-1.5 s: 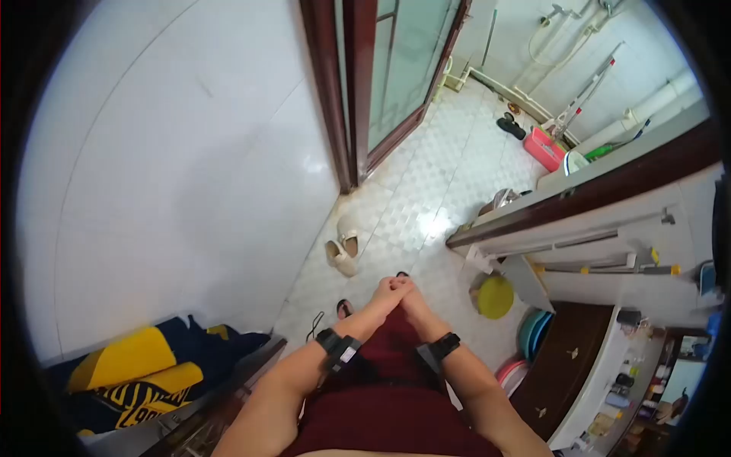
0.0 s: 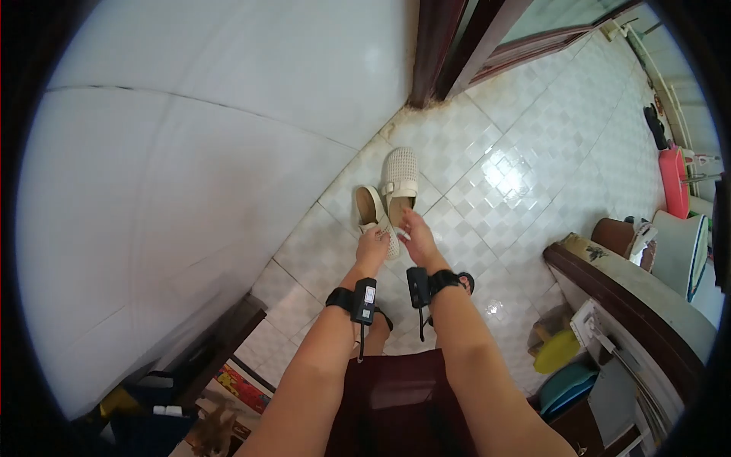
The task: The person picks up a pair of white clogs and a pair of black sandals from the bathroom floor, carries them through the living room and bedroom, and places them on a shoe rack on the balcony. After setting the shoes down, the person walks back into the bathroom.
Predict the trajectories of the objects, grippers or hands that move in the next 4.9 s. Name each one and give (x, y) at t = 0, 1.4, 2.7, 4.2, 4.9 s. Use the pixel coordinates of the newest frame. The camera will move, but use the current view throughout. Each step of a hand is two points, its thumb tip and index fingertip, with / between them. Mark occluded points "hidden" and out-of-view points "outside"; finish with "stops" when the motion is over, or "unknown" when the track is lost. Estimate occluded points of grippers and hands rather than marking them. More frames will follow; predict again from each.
white perforated clog: (372, 218) (403, 228) (603, 340) hidden hidden
white perforated clog: (400, 185) (437, 228) (691, 287) hidden hidden
left hand: (387, 233)/(382, 231) (414, 240)/(418, 230) (639, 295)/(609, 293) unknown
right hand: (409, 211)/(404, 209) (429, 245)/(428, 242) (676, 316)/(672, 308) unknown

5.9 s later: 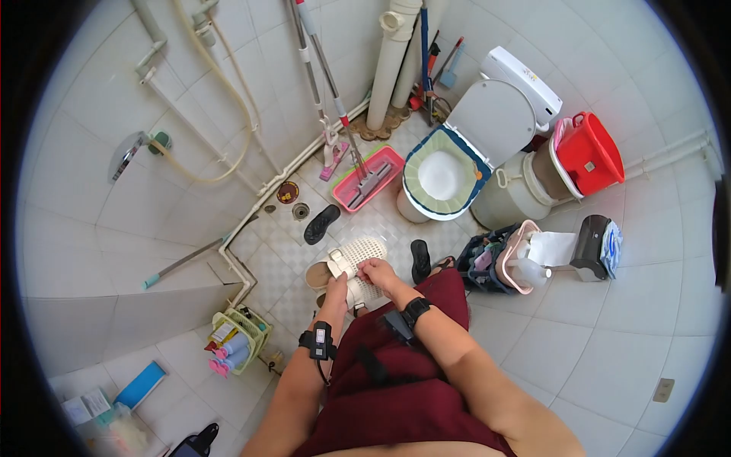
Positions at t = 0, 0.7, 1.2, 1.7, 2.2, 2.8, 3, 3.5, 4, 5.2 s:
white perforated clog: (359, 291) (337, 296) (342, 272) (318, 279) (313, 269) (321, 255) (323, 258) (318, 260) (313, 273) (341, 407)
white perforated clog: (347, 260) (314, 269) (313, 252) (294, 261) (293, 263) (306, 257) (308, 261) (303, 263) (296, 279) (346, 428)
black flip-flop sandal: (420, 260) (420, 260) (420, 260) (420, 260) (420, 260) (363, 238) (361, 241) (346, 239) (343, 256) (321, 355)
black flip-flop sandal: (322, 224) (322, 224) (322, 224) (322, 224) (322, 224) (322, 224) (322, 224) (317, 224) (318, 227) (287, 358)
left hand: (344, 271)/(346, 271) (314, 285)/(315, 283) (317, 270)/(318, 269) (294, 275)/(295, 274) (294, 271)/(297, 275) (309, 262)/(313, 263) (310, 267)/(314, 269) (306, 270)/(307, 271) (300, 287)/(303, 284) (352, 422)/(349, 416)
right hand: (364, 268)/(358, 268) (329, 272)/(324, 274) (333, 252)/(329, 257) (311, 251)/(305, 255) (319, 241)/(316, 242) (343, 236)/(344, 234) (336, 237)/(339, 230) (317, 233)/(320, 228) (324, 232)/(327, 231) (300, 358)/(302, 355)

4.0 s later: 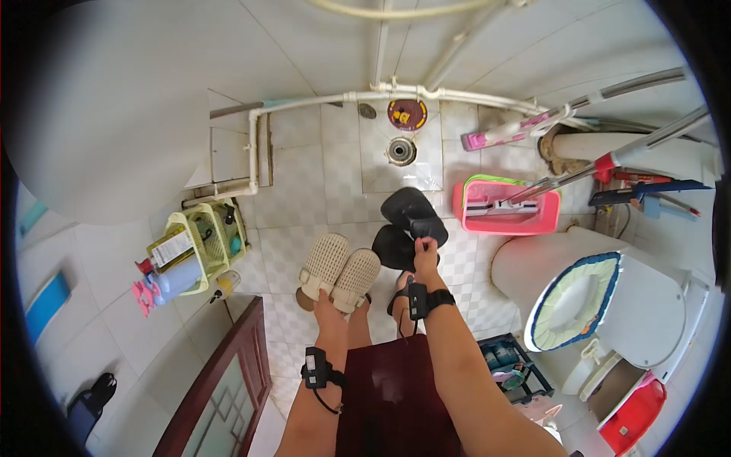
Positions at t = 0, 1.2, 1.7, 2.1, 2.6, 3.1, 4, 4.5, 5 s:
white perforated clog: (353, 282) outside outside outside outside outside outside outside outside
white perforated clog: (322, 267) outside outside outside outside outside outside outside outside
black flip-flop sandal: (399, 249) outside outside outside outside outside outside outside outside
black flip-flop sandal: (415, 217) (242, 428) outside outside outside outside outside outside outside
left hand: (319, 289)/(327, 282) outside outside outside outside outside outside outside outside
right hand: (417, 239)/(421, 241) outside outside outside outside outside outside outside outside

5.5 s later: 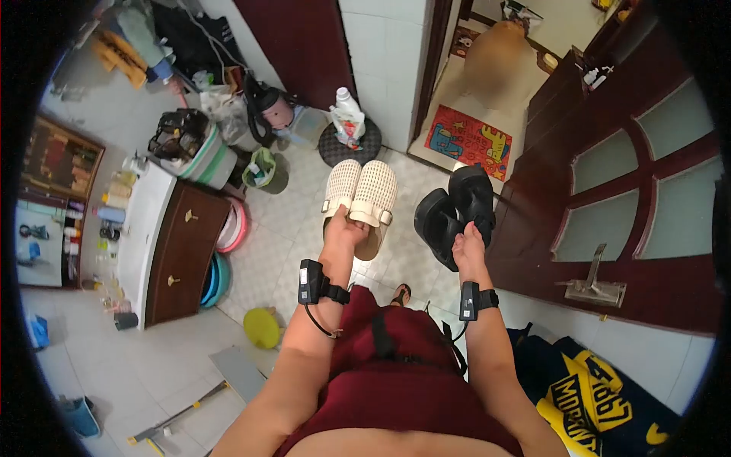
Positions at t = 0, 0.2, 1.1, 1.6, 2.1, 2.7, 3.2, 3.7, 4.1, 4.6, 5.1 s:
white perforated clog: (373, 203) (398, 174) (483, 93) (500, 56) (506, 33) (509, 2) outside outside (561, 12) (592, 32) (625, 53)
white perforated clog: (340, 194) (368, 160) (465, 76) (484, 41) (493, 21) outside outside outside (556, 5) (590, 26) (627, 51)
black flip-flop sandal: (437, 227) (453, 199) (511, 121) (524, 76) (525, 46) (527, 14) (530, 4) (551, 3) (574, 17) (602, 38) (631, 56)
black flip-flop sandal: (473, 203) (488, 181) (537, 120) (545, 78) (543, 49) (542, 16) (544, 7) (564, 9) (586, 24) (612, 46) (638, 63)
left hand: (342, 205)/(351, 203) (369, 171)/(379, 171) (464, 78)/(473, 86) (483, 44)/(492, 50) (491, 22)/(499, 28) outside outside outside (555, 4)/(559, 9) (588, 25)/(590, 29) (625, 48)/(626, 54)
right hand: (470, 221)/(467, 221) (483, 197)/(480, 198) (534, 127)/(531, 130) (546, 83)/(543, 85) (537, 47)/(536, 49) (538, 16)/(538, 17) (539, 6)/(539, 7) (558, 6)/(559, 7) (581, 21)/(582, 22) (609, 43)/(608, 44) (635, 60)/(634, 59)

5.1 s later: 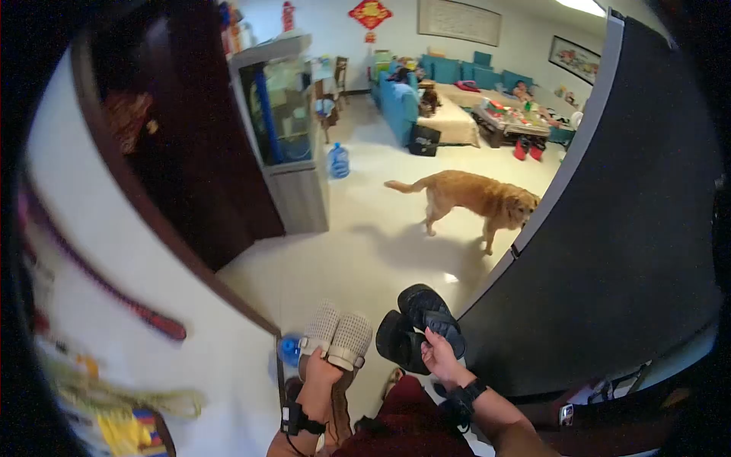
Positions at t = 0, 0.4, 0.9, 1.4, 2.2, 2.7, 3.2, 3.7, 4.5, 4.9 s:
white perforated clog: (348, 346) (365, 265) (388, 181) (422, 141) (482, 119) (510, 115) (534, 112) (558, 118) (589, 131) (603, 136)
white perforated clog: (319, 335) (343, 249) (375, 167) (414, 131) (477, 112) (508, 109) (531, 106) (556, 114) (588, 127) (603, 133)
black flip-flop sandal: (401, 342) (415, 258) (439, 192) (467, 163) (504, 134) (522, 130) (543, 125) (563, 129) (593, 141) (606, 144)
black flip-flop sandal: (432, 319) (443, 240) (464, 187) (489, 164) (518, 137) (533, 134) (553, 128) (572, 132) (600, 145) (612, 147)
left hand: (320, 345)/(336, 338) (340, 254)/(356, 252) (369, 172)/(382, 175) (410, 132)/(419, 136) (473, 111)/(479, 116) (504, 108)/(509, 112) (528, 105)/(532, 109) (554, 113)/(556, 116) (586, 125)/(588, 129) (601, 132)/(603, 135)
right hand: (429, 331)/(429, 335) (447, 250)/(439, 254) (463, 193)/(458, 192) (485, 168)/(482, 169) (515, 137)/(513, 138) (531, 134)/(529, 134) (552, 128)/(550, 129) (570, 131)/(568, 132) (598, 144)/(597, 145) (611, 146)/(610, 147)

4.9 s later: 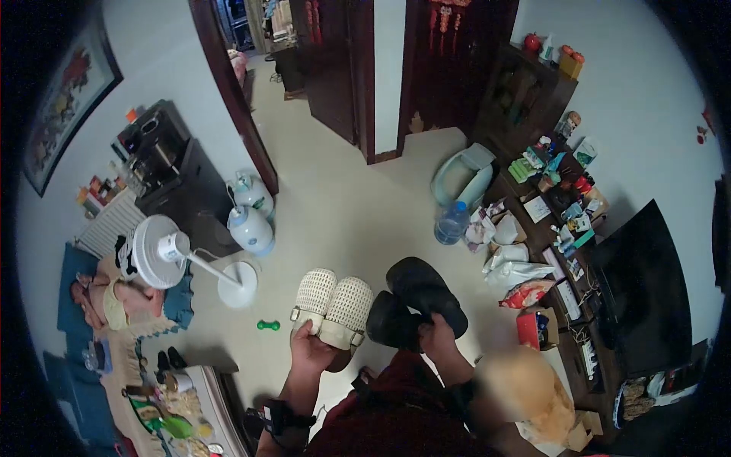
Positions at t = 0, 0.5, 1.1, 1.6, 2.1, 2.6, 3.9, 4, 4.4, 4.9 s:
white perforated clog: (345, 319) (318, 161) (292, 100) (281, 73) (263, 65) (250, 57) (239, 44) (240, 42) (242, 39) (246, 35)
white perforated clog: (312, 304) (298, 153) (278, 98) (269, 73) (253, 67) (242, 58) (234, 44) (234, 43) (237, 40) (242, 35)
black flip-flop sandal: (394, 321) (355, 171) (317, 107) (299, 79) (276, 62) (260, 52) (247, 42) (248, 41) (249, 38) (252, 33)
black flip-flop sandal: (427, 295) (378, 154) (332, 95) (310, 70) (283, 55) (266, 47) (252, 38) (253, 37) (254, 34) (256, 30)
left hand: (311, 321)/(326, 310) (296, 159)/(309, 156) (277, 100)/(287, 99) (269, 73)/(274, 75) (254, 67)/(258, 67) (241, 58)/(245, 58) (233, 45)/(236, 45) (234, 43)/(237, 43) (237, 40)/(239, 40) (242, 36)/(244, 36)
right hand: (433, 312)/(428, 312) (381, 161)/(377, 161) (336, 96)/(332, 98) (312, 71)/(309, 75) (286, 55)/(283, 57) (268, 47)/(266, 48) (253, 38)/(252, 39) (254, 37)/(253, 39) (255, 35)/(254, 35) (257, 30)/(256, 31)

